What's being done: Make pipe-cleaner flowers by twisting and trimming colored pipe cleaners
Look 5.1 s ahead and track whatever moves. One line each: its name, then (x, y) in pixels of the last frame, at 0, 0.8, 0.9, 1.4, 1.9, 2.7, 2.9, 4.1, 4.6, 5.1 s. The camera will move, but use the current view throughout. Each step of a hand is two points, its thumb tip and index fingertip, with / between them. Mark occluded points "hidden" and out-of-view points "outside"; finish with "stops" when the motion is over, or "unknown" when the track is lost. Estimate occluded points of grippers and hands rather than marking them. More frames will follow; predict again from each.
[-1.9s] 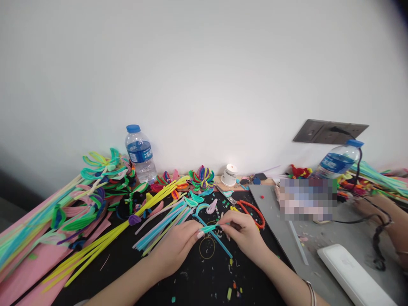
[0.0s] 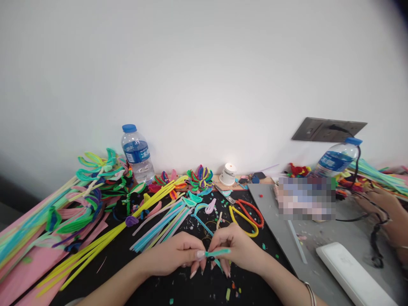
teal and pale pink pipe-cleaner petal: (214, 254) (210, 257) (211, 258) (209, 265) (214, 251) (210, 244) (211, 252) (201, 228) (197, 226) (199, 235)
left hand: (208, 253)/(203, 273) (208, 260)/(202, 284) (209, 260)/(200, 284) (209, 261)/(197, 286) (208, 250)/(206, 265) (207, 244)/(201, 261) (208, 251)/(202, 268) (206, 232)/(209, 234) (199, 227)/(204, 218) (196, 222)/(200, 226)
right hand: (208, 257)/(213, 258) (206, 264)/(213, 265) (207, 266)/(213, 265) (204, 271)/(214, 268) (205, 246)/(210, 258) (214, 242)/(205, 239) (211, 247)/(206, 248) (205, 247)/(209, 241) (210, 230)/(213, 233) (210, 230)/(213, 233)

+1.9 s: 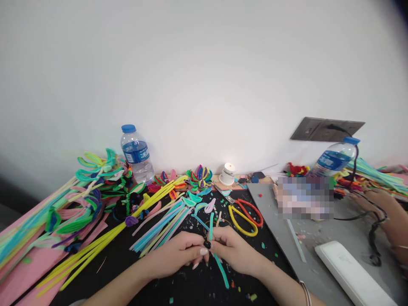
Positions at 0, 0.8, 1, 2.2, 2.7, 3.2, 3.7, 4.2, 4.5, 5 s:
teal and pale pink pipe-cleaner petal: (213, 250) (209, 244) (210, 251) (200, 228) (196, 226) (198, 234) (201, 246) (200, 235) (204, 234) (200, 220)
left hand: (207, 249)/(205, 265) (206, 243)/(200, 260) (208, 250)/(202, 267) (206, 231)/(208, 233) (199, 226)/(204, 217) (195, 222)/(200, 226) (206, 235)/(205, 234) (201, 226)/(199, 236) (204, 230)/(203, 232) (199, 221)/(196, 223)
right hand: (204, 245)/(210, 257) (213, 241)/(205, 238) (210, 246)/(206, 248) (204, 247)/(208, 240) (209, 230)/(212, 233) (209, 229)/(212, 232) (211, 228)/(216, 237) (214, 223)/(220, 238) (220, 215)/(223, 229) (211, 235)/(213, 246)

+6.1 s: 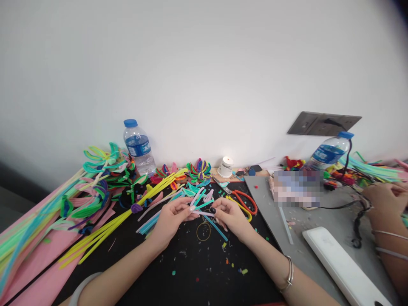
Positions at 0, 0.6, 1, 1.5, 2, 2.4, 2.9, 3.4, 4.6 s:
teal and pale pink pipe-cleaner petal: (200, 206) (204, 210) (207, 215) (205, 212) (206, 215) (206, 215) (206, 214) (206, 214) (202, 231)
left hand: (196, 207)/(194, 202) (200, 213)/(200, 211) (202, 217)/(204, 216) (198, 216)/(203, 208) (198, 219)/(205, 216) (198, 219)/(205, 217) (196, 216)/(204, 216) (197, 217)/(203, 218) (204, 230)/(205, 248)
right hand: (212, 209)/(214, 211) (212, 208)/(212, 206) (214, 204)/(214, 208) (214, 203)/(217, 210) (213, 204)/(214, 211) (214, 204)/(216, 211) (214, 205)/(213, 209) (213, 205)/(212, 206) (204, 225)/(209, 237)

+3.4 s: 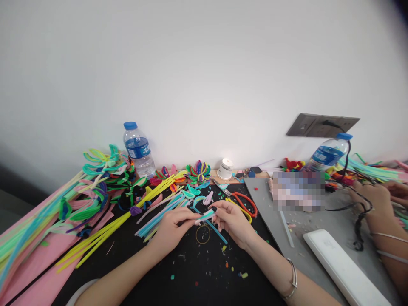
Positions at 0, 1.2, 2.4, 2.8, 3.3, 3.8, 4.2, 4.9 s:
teal and pale pink pipe-cleaner petal: (206, 217) (201, 234) (199, 254) (194, 228) (189, 219) (184, 213) stops
scissors with red and yellow handles: (236, 202) (236, 202) (236, 202) (235, 201) (235, 202) (235, 200) (217, 221) (216, 222)
left hand: (196, 219)/(202, 221) (203, 233)/(205, 251) (212, 238)/(208, 259) (201, 217)/(201, 235) (193, 209)/(195, 226) (186, 204)/(190, 217) stops
right hand: (213, 208)/(212, 208) (204, 228)/(209, 240) (211, 233)/(220, 244) (232, 203)/(231, 197) (238, 208)/(239, 205) (221, 206)/(232, 208) (212, 230)/(222, 219) (212, 231)/(226, 224)

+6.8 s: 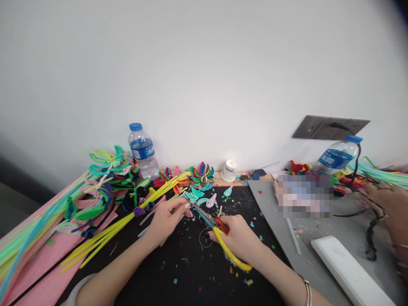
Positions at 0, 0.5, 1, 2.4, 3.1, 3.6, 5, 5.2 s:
teal and pale pink pipe-cleaner petal: (180, 208) (182, 221) (182, 209) (183, 222) (188, 217) (201, 221) (208, 222) (208, 222)
scissors with red and yellow handles: (220, 229) (223, 231) (223, 227) (223, 227) (227, 214) (239, 200) (242, 203) (242, 203)
left hand: (188, 205)/(190, 214) (189, 217)/(189, 218) (189, 209)/(187, 200) (190, 215)/(190, 218) (192, 210)/(191, 214) (198, 212)/(199, 210) (206, 223)/(207, 230) (205, 223)/(206, 232)
right hand: (210, 234)/(228, 236) (219, 243)/(234, 233) (215, 233)/(230, 234) (227, 230)/(234, 228) (227, 215)/(235, 219) (239, 200)/(241, 199) (212, 223)/(213, 229) (211, 223)/(213, 230)

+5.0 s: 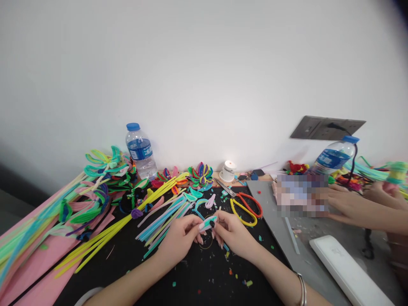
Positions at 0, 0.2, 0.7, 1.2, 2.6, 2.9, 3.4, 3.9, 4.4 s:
teal and pale pink pipe-cleaner petal: (208, 224) (208, 223) (210, 226) (219, 227) hidden hidden hidden hidden hidden
pale pink and yellow-green pipe-cleaner pair: hidden hidden hidden hidden hidden hidden hidden (184, 216) (200, 242)
left hand: (206, 224)/(207, 231) (204, 224)/(205, 233) (209, 228)/(206, 242) (212, 234)/(206, 249) (172, 201)/(175, 200) (172, 202)/(174, 206) (169, 202)/(172, 204) (191, 208)/(193, 210) (211, 230)/(213, 237)
right hand: (212, 224)/(212, 230) (211, 224)/(212, 232) (216, 217)/(222, 232) (209, 226)/(218, 242) (227, 204)/(224, 206) (227, 205)/(224, 209) (225, 207)/(226, 217) (220, 212)/(216, 212) (217, 215)/(216, 218)

